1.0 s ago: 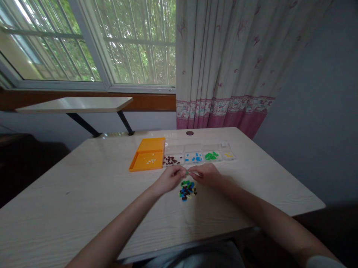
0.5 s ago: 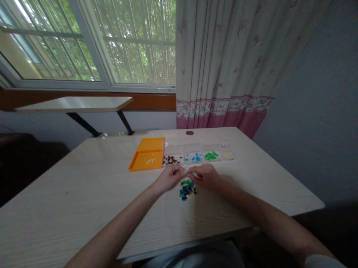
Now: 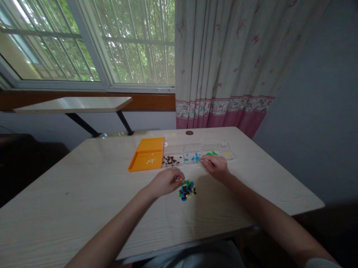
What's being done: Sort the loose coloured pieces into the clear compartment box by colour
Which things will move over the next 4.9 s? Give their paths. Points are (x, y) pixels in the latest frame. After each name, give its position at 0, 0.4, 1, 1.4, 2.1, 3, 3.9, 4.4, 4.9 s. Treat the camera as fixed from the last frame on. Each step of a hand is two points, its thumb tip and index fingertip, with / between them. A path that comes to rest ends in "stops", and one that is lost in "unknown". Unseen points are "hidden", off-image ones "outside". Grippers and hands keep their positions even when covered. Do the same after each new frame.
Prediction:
small green piece: hidden hidden (183, 181) (185, 181) (187, 175) (198, 158) (208, 155) hidden hidden
small yellow piece: hidden hidden hidden hidden hidden hidden hidden (185, 174) (193, 164)
left hand: (183, 182)/(184, 181) (182, 182)/(187, 183) (182, 183)/(187, 183) (182, 182)/(186, 181) (184, 177)/(186, 174) (179, 178)/(181, 178) (180, 175)/(180, 177) (183, 174)/(183, 175) (181, 176)/(183, 177)
right hand: (201, 161)/(201, 160) (201, 160)/(200, 160) (212, 152)/(212, 152) (207, 157)/(206, 157) (191, 179)/(189, 176) (201, 161)/(199, 158) (211, 154)/(210, 153) (188, 176)/(187, 175) (194, 167)/(193, 167)

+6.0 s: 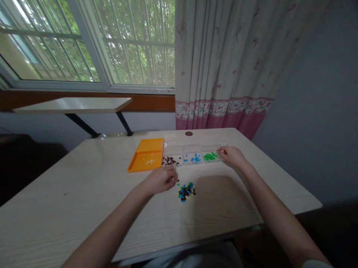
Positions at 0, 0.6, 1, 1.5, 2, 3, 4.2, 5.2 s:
small brown piece: hidden (179, 166) (177, 163) (172, 159) hidden hidden hidden hidden
small blue piece: hidden hidden hidden hidden (190, 184) (188, 177) (200, 156) hidden
left hand: (174, 180)/(177, 181) (176, 169)/(178, 168) (173, 166)/(175, 164) (171, 161)/(171, 161) (179, 173)/(181, 174) (186, 180)/(186, 178) (179, 179)/(180, 181) (183, 184)/(186, 188)
right hand: (219, 152)/(218, 152) (196, 174)/(194, 175) (199, 183)/(192, 183) (197, 183)/(192, 184) (197, 185)/(190, 184) (191, 179)/(190, 178) (204, 158)/(201, 156) (197, 165)/(196, 165)

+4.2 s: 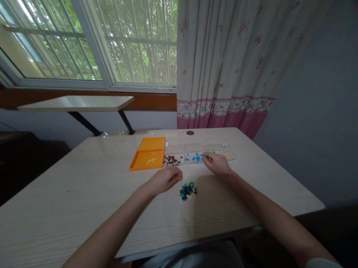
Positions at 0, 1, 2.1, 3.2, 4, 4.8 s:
small blue piece: hidden hidden hidden (198, 159) (203, 152) hidden
left hand: (180, 178)/(181, 180) (184, 183)/(187, 186) (183, 176)/(183, 177) (184, 185)/(185, 187) (181, 181)/(183, 183) (185, 177)/(185, 177)
right hand: (205, 158)/(202, 155) (198, 164)/(197, 164) (209, 155)/(207, 154) (201, 161)/(199, 160) (206, 154)/(204, 153) (190, 178)/(188, 177)

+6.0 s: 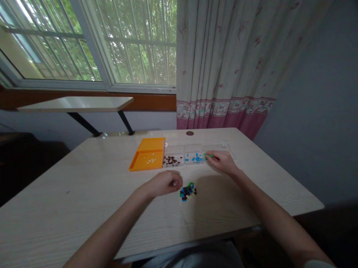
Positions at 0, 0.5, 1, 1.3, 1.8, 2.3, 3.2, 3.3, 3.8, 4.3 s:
small white piece: hidden hidden (186, 175) (187, 176) (188, 174) (183, 168) hidden hidden hidden hidden
small green piece: hidden hidden hidden hidden hidden hidden (191, 182) (191, 177) (187, 175) (187, 175)
left hand: (178, 188)/(181, 189) (180, 182)/(181, 184) (188, 176)/(185, 180) (189, 176)/(186, 179) (187, 176)/(187, 174) (182, 171)/(183, 169) (159, 160)/(160, 159) (169, 165)/(171, 165) (184, 178)/(185, 177) (184, 177)/(186, 176)
right hand: (208, 157)/(205, 155) (216, 152)/(213, 151) (190, 177)/(189, 177) (191, 176)/(189, 176) (191, 175)/(190, 175) (198, 180)/(195, 180) (195, 181)/(193, 180) (194, 178)/(192, 177) (190, 177)/(188, 175) (190, 177)/(188, 175)

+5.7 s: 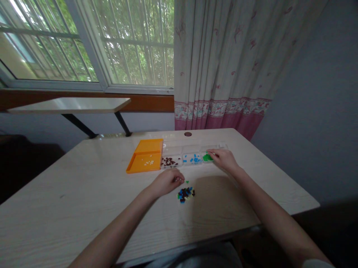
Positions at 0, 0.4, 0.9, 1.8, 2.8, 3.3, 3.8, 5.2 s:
small green piece: hidden (183, 181) (184, 180) (186, 173) (204, 153) hidden hidden hidden
small green piece: (187, 182) (187, 182) (187, 182) (187, 182) (184, 183) (185, 174) (186, 171) (205, 153)
left hand: (183, 181)/(184, 183) (180, 182)/(181, 181) (183, 182)/(182, 181) (185, 174)/(185, 178) (183, 182)/(185, 183) (184, 175)/(185, 177) (184, 172)/(184, 174) (192, 187)/(192, 189)
right hand: (210, 154)/(206, 152) (205, 159)/(201, 157) (192, 177)/(188, 177) (189, 176)/(188, 174) (207, 155)/(205, 153) (208, 155)/(207, 154) (189, 173)/(188, 172) (208, 154)/(206, 153)

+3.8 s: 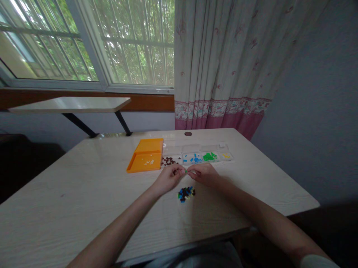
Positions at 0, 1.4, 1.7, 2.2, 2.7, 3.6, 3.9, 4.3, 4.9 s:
small green piece: (186, 170) (205, 153) hidden hidden hidden hidden hidden hidden hidden
small blue piece: hidden hidden hidden hidden (186, 171) (197, 162) (198, 160) (198, 156) hidden
left hand: (185, 172)/(185, 174) (192, 187)/(193, 189) (192, 187)/(193, 189) (191, 187)/(191, 189) (185, 170)/(184, 171) (188, 184)/(188, 185) (186, 186)/(187, 188) (186, 187)/(187, 188) (184, 188)/(184, 188)
right hand: (189, 173)/(188, 172) (208, 154)/(206, 153) (211, 152)/(210, 151) (208, 156)/(205, 154) (192, 174)/(189, 174) (199, 163)/(196, 162) (201, 162)/(199, 160) (201, 157)/(199, 156) (199, 162)/(197, 161)

